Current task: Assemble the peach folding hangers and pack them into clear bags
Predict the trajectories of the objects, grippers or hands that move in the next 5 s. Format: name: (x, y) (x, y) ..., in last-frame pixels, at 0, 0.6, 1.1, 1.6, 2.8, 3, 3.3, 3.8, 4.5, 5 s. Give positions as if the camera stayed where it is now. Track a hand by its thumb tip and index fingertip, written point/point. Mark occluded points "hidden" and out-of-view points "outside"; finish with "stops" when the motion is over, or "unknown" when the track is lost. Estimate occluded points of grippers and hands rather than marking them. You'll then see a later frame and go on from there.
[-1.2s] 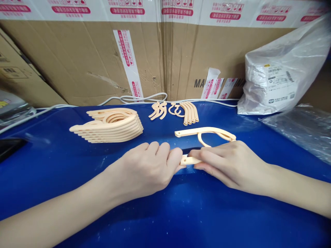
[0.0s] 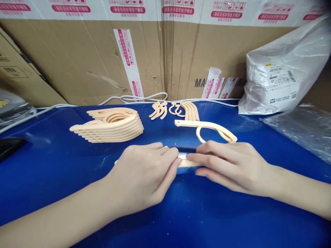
peach folding hanger: (215, 139) (207, 156) (201, 149) (200, 147) (201, 148) (200, 147) (200, 148) (199, 148) (190, 156) (165, 150)
peach curved hanger clip: hidden hidden (183, 142) (183, 145) (189, 148) (188, 148) (189, 153) (182, 161) (174, 142) (169, 130)
left hand: (177, 161)/(168, 171) (185, 206)/(166, 194) (168, 159)/(178, 163) (154, 163)/(183, 160) (171, 166)/(181, 160) (173, 167)/(181, 159) (172, 164)/(182, 162) (171, 168)/(180, 166) (167, 151)/(177, 144) (161, 143)/(170, 134)
right hand: (200, 170)/(189, 159) (205, 140)/(194, 138) (203, 139)/(194, 132) (203, 137)/(197, 133) (205, 136)/(199, 136) (207, 136)/(201, 136) (207, 136)/(199, 137) (206, 141)/(196, 142) (198, 159)/(190, 156) (183, 178)/(160, 149)

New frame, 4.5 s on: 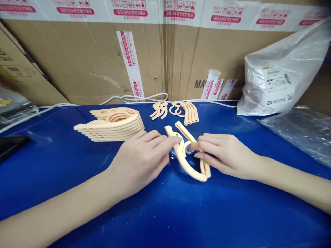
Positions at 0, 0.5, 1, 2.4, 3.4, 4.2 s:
peach folding hanger: (190, 153) (168, 147) (164, 145) (170, 155) stops
peach curved hanger clip: (176, 140) (172, 129) (168, 124) (178, 144) (180, 146) (175, 142)
peach curved hanger clip: (126, 162) (126, 162) (126, 162) (201, 148) (221, 167) (228, 177)
left hand: (170, 148)/(179, 141) (164, 141)/(172, 133) (158, 135)/(167, 125) (165, 148)/(174, 153) (169, 146)/(173, 151) (162, 143)/(167, 144)
right hand: (198, 156)/(190, 153) (184, 173)/(163, 146) (180, 169)/(161, 142) (208, 127)/(207, 106) (199, 153)/(193, 151) (196, 164)/(195, 158)

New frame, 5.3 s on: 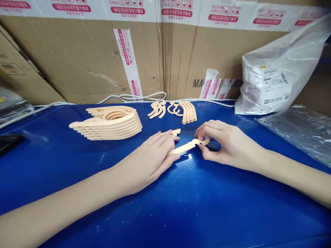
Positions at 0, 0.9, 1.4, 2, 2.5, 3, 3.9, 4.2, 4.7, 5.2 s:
peach folding hanger: (173, 146) (174, 147) (175, 147) (175, 148) (176, 148) (176, 148) (177, 149) (176, 155) (166, 152) (168, 160)
peach curved hanger clip: (203, 141) (200, 147) (198, 148) hidden hidden hidden hidden (205, 165) (185, 144) (184, 163)
left hand: (178, 156)/(170, 162) (177, 158)/(181, 150) (179, 160)/(183, 150) (177, 160)/(182, 151) (177, 160)/(181, 150) (177, 161)/(181, 152) (178, 161)/(181, 154) (176, 156)/(173, 164) (165, 144)/(167, 139) (166, 144)/(166, 136)
right hand: (201, 145)/(202, 145) (192, 152)/(200, 157) (193, 154)/(201, 155) (193, 154)/(200, 156) (194, 153)/(202, 154) (193, 155)/(200, 155) (192, 161)/(200, 155) (198, 170)/(201, 163) (205, 160)/(189, 162) (193, 190)/(197, 184)

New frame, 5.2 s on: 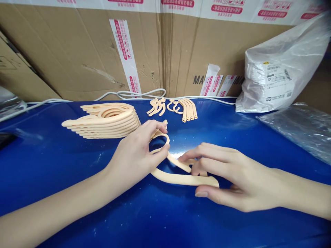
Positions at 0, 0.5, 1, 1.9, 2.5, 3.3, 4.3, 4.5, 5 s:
peach folding hanger: (170, 161) (170, 157) (169, 157) (165, 161) (170, 164) (187, 165) (187, 147) (187, 146) (186, 139)
peach curved hanger clip: (171, 134) (169, 133) (173, 136) (170, 143) (172, 144) (174, 152) (171, 138) (172, 139) hidden
peach curved hanger clip: (186, 165) (174, 169) hidden hidden (182, 160) (172, 167) (172, 155) (172, 155) (170, 147)
left hand: (167, 143)/(166, 135) (173, 149)/(170, 132) (174, 155)/(175, 133) (168, 167)/(172, 143) (161, 146)/(175, 143) (177, 187)/(184, 144) (180, 169)/(172, 140) (177, 165)/(172, 142) (167, 152)/(179, 122)
right hand: (197, 194)/(201, 187) (197, 185)/(178, 175) (198, 177)/(178, 179) (194, 178)/(179, 175) (199, 161)/(185, 159) (196, 156)/(190, 150) (201, 143)/(208, 151) (201, 144)/(206, 151) (207, 122)/(204, 142)

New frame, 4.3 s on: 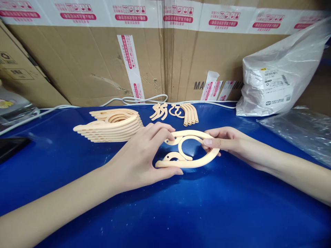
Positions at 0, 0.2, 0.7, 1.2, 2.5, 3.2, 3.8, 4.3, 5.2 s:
peach folding hanger: (188, 149) (188, 149) (187, 142) (109, 107) (112, 113) (110, 116) (111, 115) (111, 114) (108, 115)
peach curved hanger clip: (175, 156) (175, 156) (173, 149) hidden hidden hidden hidden hidden hidden
left hand: (182, 169)/(175, 143) (179, 165)/(174, 145) (171, 153)/(181, 127) (102, 110)/(100, 94) (103, 120)/(106, 101) (91, 132)/(94, 109) (96, 126)/(101, 103) (98, 120)/(101, 102) (172, 143)/(173, 131)
right hand: (201, 145)/(207, 153) (200, 146)/(206, 153) (206, 126)/(204, 144) (197, 138)/(197, 147) (197, 139)/(198, 147) (197, 141)/(199, 148) (198, 141)/(199, 148) stops

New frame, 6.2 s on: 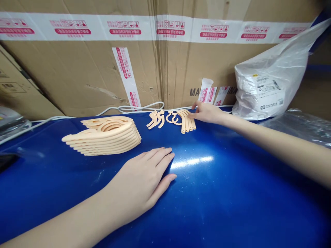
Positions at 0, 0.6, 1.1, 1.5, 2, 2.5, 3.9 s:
pair of peach hanger arms: (191, 119) (197, 119) (185, 140) (182, 176) (183, 187) (184, 187) (184, 190)
peach curved hanger clip: (162, 120) (162, 120) (162, 120) (162, 120) (162, 120) (162, 120) (159, 126)
left hand: (176, 173)/(175, 156) (170, 173)/(173, 158) (168, 164)/(166, 138) (172, 179)/(166, 178) (169, 192)/(162, 189) (171, 194)/(163, 190) (170, 194)/(161, 191)
right hand: (188, 115)/(192, 110) (191, 117)/(195, 109) (189, 138)/(185, 126) (187, 178)/(186, 171) (184, 201)/(190, 183) (184, 202)/(184, 186) (166, 137)/(166, 138)

